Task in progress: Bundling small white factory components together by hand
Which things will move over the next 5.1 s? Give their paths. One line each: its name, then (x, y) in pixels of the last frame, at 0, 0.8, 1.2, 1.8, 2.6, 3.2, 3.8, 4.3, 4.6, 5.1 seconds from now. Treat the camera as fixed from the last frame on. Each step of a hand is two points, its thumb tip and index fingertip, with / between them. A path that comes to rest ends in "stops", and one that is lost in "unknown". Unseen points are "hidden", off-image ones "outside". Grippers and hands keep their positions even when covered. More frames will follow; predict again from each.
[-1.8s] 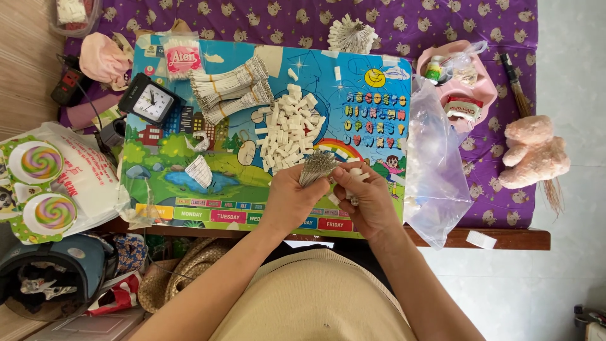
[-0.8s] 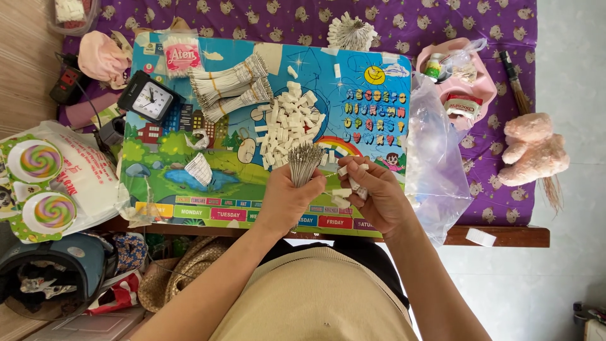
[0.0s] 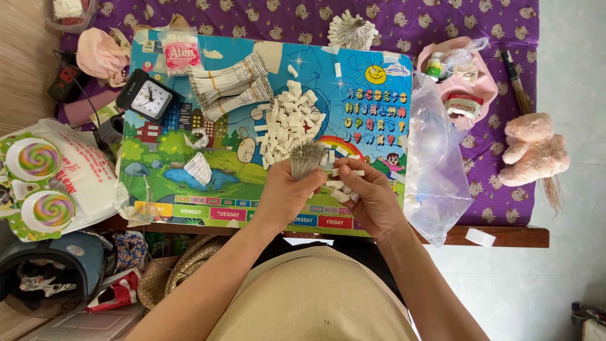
bundle of white metal-tipped wires: (304, 162) (305, 167) (316, 175) (307, 168) (301, 163) (310, 168) (318, 169) (320, 172) (323, 173) (326, 174)
handful of small white plastic connectors: (350, 185) (361, 175) (364, 184) (361, 177) (353, 184) (357, 182) (367, 192) (370, 197) (367, 198) (367, 202)
left hand: (321, 178)/(320, 188) (326, 182)/(324, 188) (332, 189)/(335, 188) (323, 181)/(323, 184) (316, 174)/(318, 171) (321, 182)/(324, 172) (324, 182)/(326, 176) (330, 181)/(326, 179) (331, 184)/(325, 181) (331, 190)/(335, 184)
right hand: (342, 167)/(336, 162) (355, 168)/(349, 152) (343, 174)/(337, 168) (355, 166)/(348, 156) (348, 168)/(328, 158) (349, 169)/(339, 158) (355, 173)/(356, 190) (354, 175)/(367, 197) (348, 179)/(363, 199) (348, 180)/(355, 201)

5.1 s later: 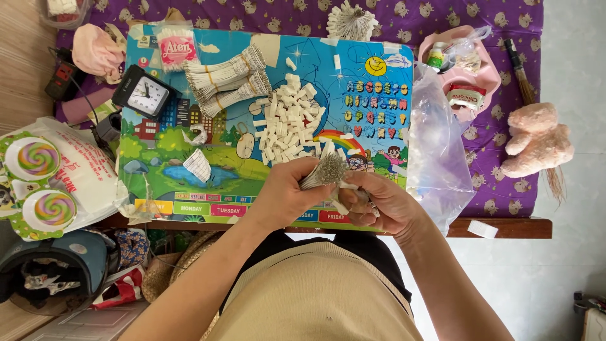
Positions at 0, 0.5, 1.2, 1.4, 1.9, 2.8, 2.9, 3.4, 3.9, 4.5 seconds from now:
handful of small white plastic connectors: (367, 199) (366, 183) (360, 188) (365, 196) (366, 200) (369, 188) (367, 190) (370, 199) (369, 193) (369, 192)
left hand: (330, 188)/(334, 181) (328, 182)/(331, 179) (322, 184)/(325, 184) (322, 188)/(327, 185) (326, 185)/(330, 183) (325, 184)/(329, 188) (330, 189)/(335, 191) (333, 189)/(337, 197) stops
right hand: (348, 177)/(355, 198) (364, 161)/(351, 154) (355, 177)/(344, 167) (360, 175)/(343, 167) (353, 187)/(344, 178) (365, 179)/(352, 164) (362, 178)/(349, 165) (360, 187)/(347, 178) (350, 192)/(345, 184) (347, 191)/(344, 182)

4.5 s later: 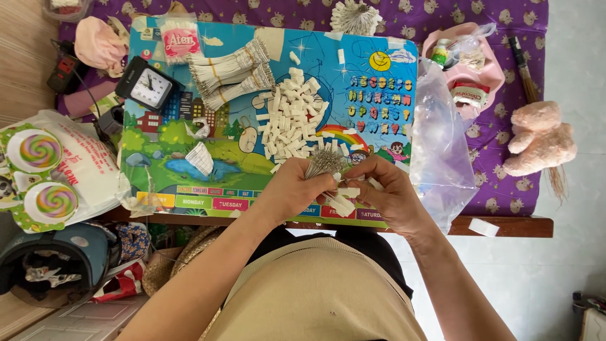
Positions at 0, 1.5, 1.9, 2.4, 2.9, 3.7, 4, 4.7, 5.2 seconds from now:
right hand: (352, 183)/(349, 174) (347, 188)/(343, 180) (343, 190)/(341, 181) (377, 171)/(369, 155) (362, 176)/(352, 163) (369, 169)/(352, 157) (362, 190)/(359, 182) (368, 172)/(359, 171) (362, 166)/(356, 171)

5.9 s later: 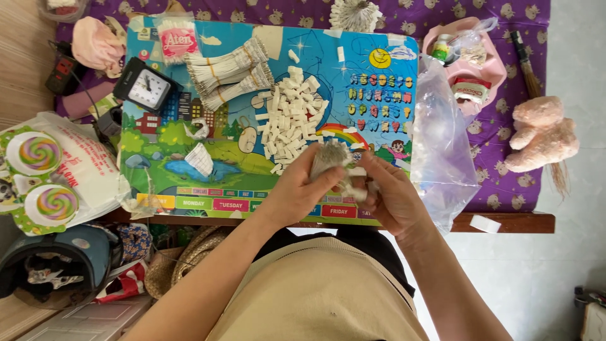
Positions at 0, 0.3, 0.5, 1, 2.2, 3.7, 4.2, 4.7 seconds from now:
handful of small white plastic connectors: (372, 187) (381, 176) (374, 172) (378, 179) (384, 175) (363, 167) (359, 169) (356, 166)
left hand: (341, 170)/(345, 162) (331, 177)/(333, 174) (334, 183)/(336, 175) (341, 174)/(344, 171) (340, 173)/(346, 172) (336, 178)/(339, 177) (334, 174)/(338, 177) (338, 167)/(340, 174)
right hand: (366, 156)/(357, 166) (379, 158)/(363, 151) (376, 156)/(359, 161) (372, 162)/(361, 163) (382, 168)/(372, 148) (367, 171)/(357, 153) (370, 164)/(365, 157) (364, 166)/(363, 160)

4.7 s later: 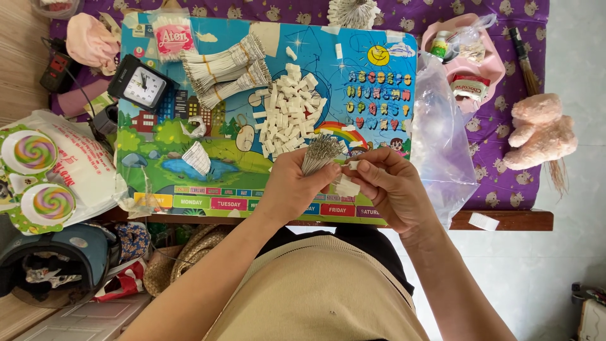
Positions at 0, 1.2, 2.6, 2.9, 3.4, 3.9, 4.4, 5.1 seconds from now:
bundle of white metal-tipped wires: (319, 156) (327, 166) (283, 164) (246, 168) (246, 157) (256, 160) (297, 164) (300, 156)
handful of small white plastic connectors: hidden hidden (328, 142) (328, 142) (320, 141) (318, 146) (370, 120) (364, 158)
left hand: (336, 167)/(338, 174) (338, 185)/(342, 173) (294, 163)/(294, 173) (263, 172)/(263, 177) (264, 162)/(265, 167) (275, 166)/(275, 170) (311, 173)/(311, 177) (317, 168)/(314, 171)
right hand: (363, 165)/(361, 159) (368, 164)/(366, 153) (305, 197)/(302, 195) (317, 147)/(338, 110) (318, 150)/(321, 145) (319, 148)/(325, 151) (375, 97)/(367, 102) (355, 142)/(344, 137)

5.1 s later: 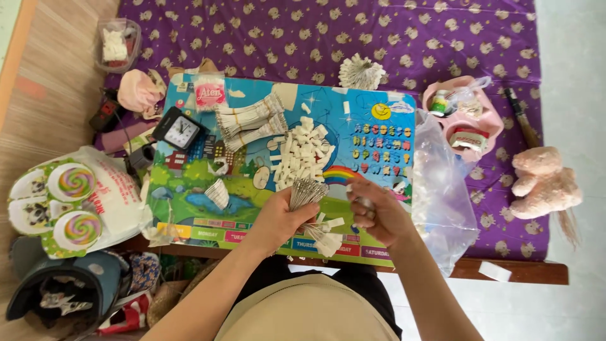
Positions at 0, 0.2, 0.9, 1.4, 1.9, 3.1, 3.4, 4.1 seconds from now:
bundle of white metal-tipped wires: (305, 195) (299, 196) (305, 200) (311, 206) (301, 202) (317, 209) (313, 205) (312, 195)
handful of small white plastic connectors: (361, 200) (352, 208) (342, 220) (358, 228) (358, 220) (359, 229) (356, 227) (365, 214)
left hand: (319, 206)/(316, 209) (320, 210)/(317, 212) (323, 211)/(320, 212) (324, 212)/(326, 210) (317, 211)/(316, 215) (329, 218)/(323, 211) (326, 207)/(330, 208) (326, 201)/(328, 204)
right hand: (354, 186)/(345, 181) (348, 193)/(337, 189) (323, 223)/(321, 215) (343, 209)/(339, 207) (330, 214)/(332, 211) (345, 202)/(337, 206) (340, 200)/(333, 204) (368, 181)/(349, 182)

